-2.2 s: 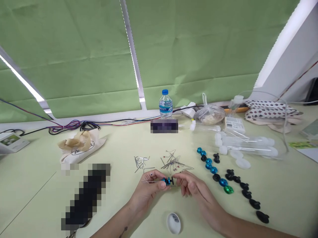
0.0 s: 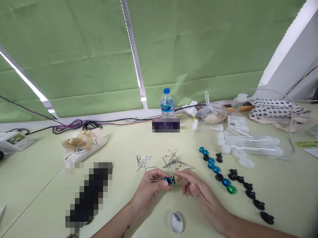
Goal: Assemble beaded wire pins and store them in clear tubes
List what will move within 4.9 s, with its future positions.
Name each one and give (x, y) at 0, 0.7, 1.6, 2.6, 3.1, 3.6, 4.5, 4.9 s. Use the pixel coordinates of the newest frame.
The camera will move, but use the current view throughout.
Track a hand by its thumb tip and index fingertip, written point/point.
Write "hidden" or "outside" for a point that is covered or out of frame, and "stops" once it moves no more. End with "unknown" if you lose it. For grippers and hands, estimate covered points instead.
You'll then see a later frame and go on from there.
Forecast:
blue bead wire pin assembly: (169, 180) (169, 180) (175, 193) (171, 188) (160, 174) (156, 171) (165, 162) (199, 169)
clear plastic tube: (245, 151) (245, 151) (245, 151) (245, 151) (232, 148) (220, 146) (203, 186) (203, 186)
left hand: (170, 184)/(167, 180) (169, 183)/(167, 179) (179, 203)/(176, 192) (171, 187)/(172, 184) (164, 174)/(164, 176) (157, 168)/(161, 168) (163, 157)/(170, 152) (196, 157)/(205, 155)
right hand: (190, 182)/(175, 176) (189, 181)/(175, 179) (181, 192)/(183, 203) (179, 186)/(178, 206) unknown

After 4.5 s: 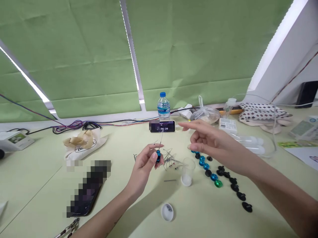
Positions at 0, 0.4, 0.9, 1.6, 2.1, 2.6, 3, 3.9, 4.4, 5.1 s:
blue bead wire pin assembly: (158, 156) (183, 159) (184, 156) (185, 164) (186, 168) (183, 166) (183, 171) (180, 179) stops
small bent metal pin: hidden hidden hidden hidden hidden hidden hidden hidden (141, 157) (155, 141)
left hand: (157, 151)/(163, 148) (183, 150)/(191, 149) (178, 152)/(181, 149) (195, 175)/(185, 155) (195, 176)/(187, 162) (193, 173)/(189, 161) (192, 173)/(188, 159) (188, 169)/(178, 143) (144, 152)/(143, 149) (150, 136)/(150, 139)
right hand: (189, 143)/(180, 125) (200, 130)/(197, 124) (199, 137)/(201, 149) (193, 157)/(198, 169) (191, 158)/(199, 169) (190, 162)/(192, 167) (188, 164)/(191, 173) (187, 165)/(185, 162) (196, 153)/(193, 152) (188, 146)/(188, 146)

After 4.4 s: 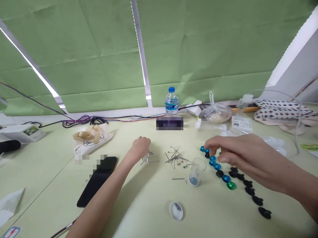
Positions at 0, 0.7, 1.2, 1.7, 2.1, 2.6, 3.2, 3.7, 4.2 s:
blue bead wire pin assembly: (194, 180) (194, 180) (193, 179) (194, 180) (183, 165) (161, 172) (160, 172) (156, 174) (157, 175)
clear plastic tube: (197, 172) (197, 172) (197, 171) (197, 171) (181, 156) (158, 165) stops
white tube cap: hidden hidden hidden hidden hidden (241, 153) (241, 153) (241, 153) (230, 144)
small bent metal pin: (148, 153) (164, 138) (206, 160) (201, 160) hidden hidden hidden hidden hidden
left hand: (151, 149)/(150, 146) (158, 133)/(158, 136) (202, 165)/(196, 152) (209, 179)/(201, 162) (187, 155)/(180, 143) (162, 164)/(157, 157) (165, 169)/(164, 160) (164, 168)/(164, 166) (166, 169)/(164, 170)
right hand: (214, 154)/(208, 152) (203, 145)/(202, 145) (207, 146)/(211, 157) (203, 150)/(199, 160) (199, 147)/(197, 155) (192, 177)/(186, 183) (212, 142)/(215, 142) (230, 143)/(231, 141) (221, 139)/(222, 140)

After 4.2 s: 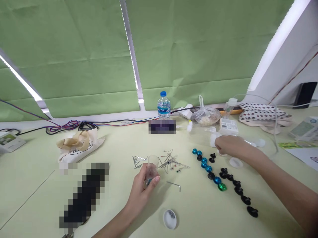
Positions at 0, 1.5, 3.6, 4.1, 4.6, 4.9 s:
blue bead wire pin assembly: (149, 182) (155, 199) (143, 198) (144, 199) (144, 213) (143, 212)
clear plastic tube: (152, 169) (164, 191) (144, 183) (145, 184) (149, 198) (167, 205)
white tube cap: (219, 145) (178, 184) (145, 159) (145, 159) (156, 170) (174, 196)
left hand: (158, 175)/(156, 176) (169, 197)/(171, 190) (149, 165)/(146, 154) (148, 165)/(147, 155) (158, 176)/(158, 163) (174, 210)/(175, 207)
right hand: (211, 141)/(212, 142) (171, 198)/(170, 182) unknown

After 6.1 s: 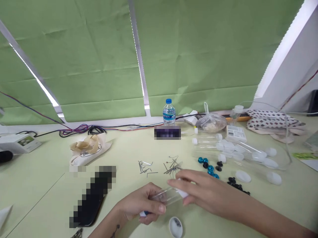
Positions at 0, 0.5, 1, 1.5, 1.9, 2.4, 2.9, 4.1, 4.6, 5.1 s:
blue bead wire pin assembly: (146, 212) (155, 207) (155, 206) (160, 183) (163, 191) (134, 147) (132, 144) stops
clear plastic tube: (163, 199) (167, 193) (167, 192) (156, 172) (160, 179) (131, 140) stops
white tube cap: (182, 191) (184, 176) (183, 175) (150, 151) (157, 159) (128, 133) (128, 131) stops
left hand: (166, 210)/(160, 213) (170, 194)/(167, 202) (167, 188)/(169, 202) (157, 170)/(152, 153) (164, 180)/(155, 155) (134, 142)/(127, 131) (133, 141)/(128, 129) (153, 171)/(154, 162) (158, 172)/(162, 162) (149, 166)/(151, 157)
right hand: (186, 198)/(170, 185) (184, 181)/(176, 178) (185, 184)/(173, 170) (189, 174)/(183, 173) (187, 170)/(176, 160) unknown

